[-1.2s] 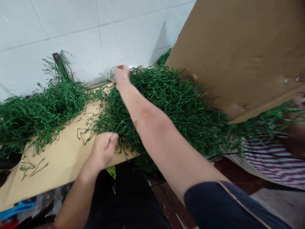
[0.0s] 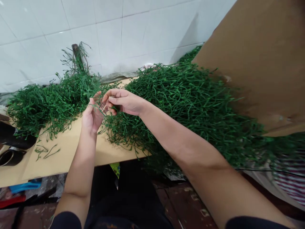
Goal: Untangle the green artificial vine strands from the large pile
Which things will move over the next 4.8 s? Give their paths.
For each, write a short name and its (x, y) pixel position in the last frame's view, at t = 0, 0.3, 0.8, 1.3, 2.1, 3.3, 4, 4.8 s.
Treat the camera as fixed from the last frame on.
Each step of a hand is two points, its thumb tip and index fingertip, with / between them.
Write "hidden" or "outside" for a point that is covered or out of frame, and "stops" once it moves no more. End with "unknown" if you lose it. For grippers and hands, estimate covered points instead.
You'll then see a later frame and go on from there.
small bunch of green vine strands: (108, 108) (100, 108) (115, 107) (120, 100) (147, 82) (115, 107) hidden (121, 103)
thin green vine strand: hidden hidden hidden hidden (101, 110) (91, 114) (96, 124) (93, 118)
left hand: (91, 95)/(104, 95) (85, 100)/(96, 100) (115, 108)/(114, 114) (118, 107)/(113, 119) (104, 113)/(104, 116) (97, 113)/(100, 113) (101, 128)/(105, 131) (101, 120)/(104, 124)
right hand: (104, 101)/(106, 102) (108, 107)/(109, 108) (118, 104)/(120, 105) (123, 88)/(127, 93) (134, 72)/(147, 80) (105, 111)/(107, 108) unknown

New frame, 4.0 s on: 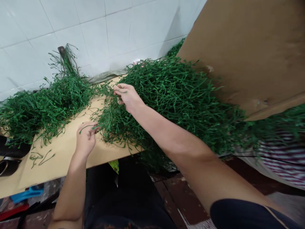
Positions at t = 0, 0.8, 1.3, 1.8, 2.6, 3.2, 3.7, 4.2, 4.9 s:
small bunch of green vine strands: hidden (109, 104) (108, 106) (129, 69) (112, 94) (101, 110) (97, 117) (114, 120) (110, 113)
thin green vine strand: (88, 127) (84, 121) (86, 123) (88, 122) (95, 104) (93, 109) (89, 112) (67, 117) hidden
left hand: (93, 130)/(98, 132) (92, 122)/(95, 125) (95, 124)/(98, 129) (93, 127)/(96, 128) (100, 103)/(102, 108) (102, 105)/(99, 112) (98, 105)/(97, 113) (72, 108)/(76, 114) (109, 110)/(108, 119)

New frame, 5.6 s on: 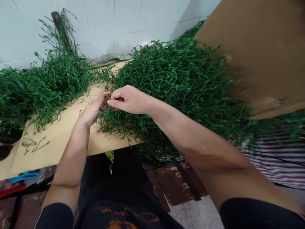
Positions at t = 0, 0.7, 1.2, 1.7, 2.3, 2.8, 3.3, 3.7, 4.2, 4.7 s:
small bunch of green vine strands: (110, 99) (145, 54) (104, 88) (100, 38) (93, 90) (91, 93) (90, 95) (95, 93) (98, 89) (97, 92)
left hand: (103, 88)/(111, 100) (113, 114)/(112, 127) (104, 98)/(100, 85) (119, 93)/(119, 101) (98, 95)/(94, 108) (94, 97)/(89, 106) (79, 89)/(76, 91) (98, 104)/(90, 95) (95, 100)/(85, 97) (101, 102)/(90, 94)
right hand: (107, 103)/(117, 108) (132, 53)/(136, 65) (101, 90)/(111, 96) (90, 20)/(100, 50) (92, 93)/(99, 93) (84, 98)/(93, 99) (83, 101)/(92, 99) (83, 91)/(93, 94) (89, 79)/(96, 87) (87, 88)/(95, 93)

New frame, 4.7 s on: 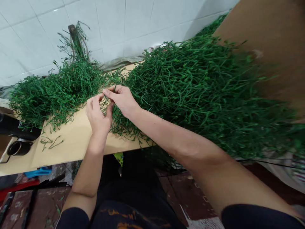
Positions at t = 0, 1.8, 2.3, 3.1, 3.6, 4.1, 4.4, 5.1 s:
small bunch of green vine strands: (109, 94) (77, 120) (66, 107) (47, 84) (86, 93) (98, 99) (85, 108) (90, 114)
right hand: (100, 91)/(107, 95) (84, 126)/(83, 129) unknown

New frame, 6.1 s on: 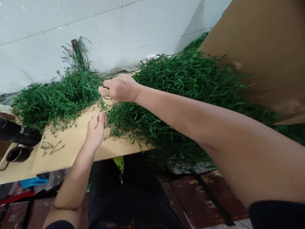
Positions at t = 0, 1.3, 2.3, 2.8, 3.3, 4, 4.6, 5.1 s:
small bunch of green vine strands: (102, 105) (117, 93) (116, 97) (118, 97) (119, 101) (115, 99) (112, 108) (114, 106)
left hand: (104, 109)/(102, 122) (113, 101)/(110, 112) (108, 105)/(108, 113) (102, 106)/(105, 110) (105, 108)/(107, 114) (94, 108)/(95, 115) (102, 109)/(102, 117) (114, 112)/(113, 123)
right hand: (104, 92)/(100, 93) (121, 74)/(119, 77) (118, 93)/(114, 94) (115, 91)/(122, 93) (117, 104)/(118, 104) (117, 101)/(118, 102) (116, 109)/(118, 108) (117, 100)/(118, 102)

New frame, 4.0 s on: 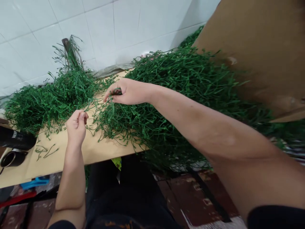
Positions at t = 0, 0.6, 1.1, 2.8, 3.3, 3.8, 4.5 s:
small bunch of green vine strands: (106, 102) (103, 111) (106, 109) (108, 86) (138, 54) (110, 85) (102, 80)
left hand: (84, 111)/(87, 118) (92, 112)/(94, 120) (104, 115)/(104, 126) (104, 99)/(106, 105) (112, 119)/(114, 124) (112, 93)/(111, 91) (100, 98)/(100, 110)
right hand: (107, 104)/(109, 105) (106, 113)/(109, 111) (108, 102)/(110, 104) (109, 75)/(111, 78) (137, 57)/(132, 61) unknown

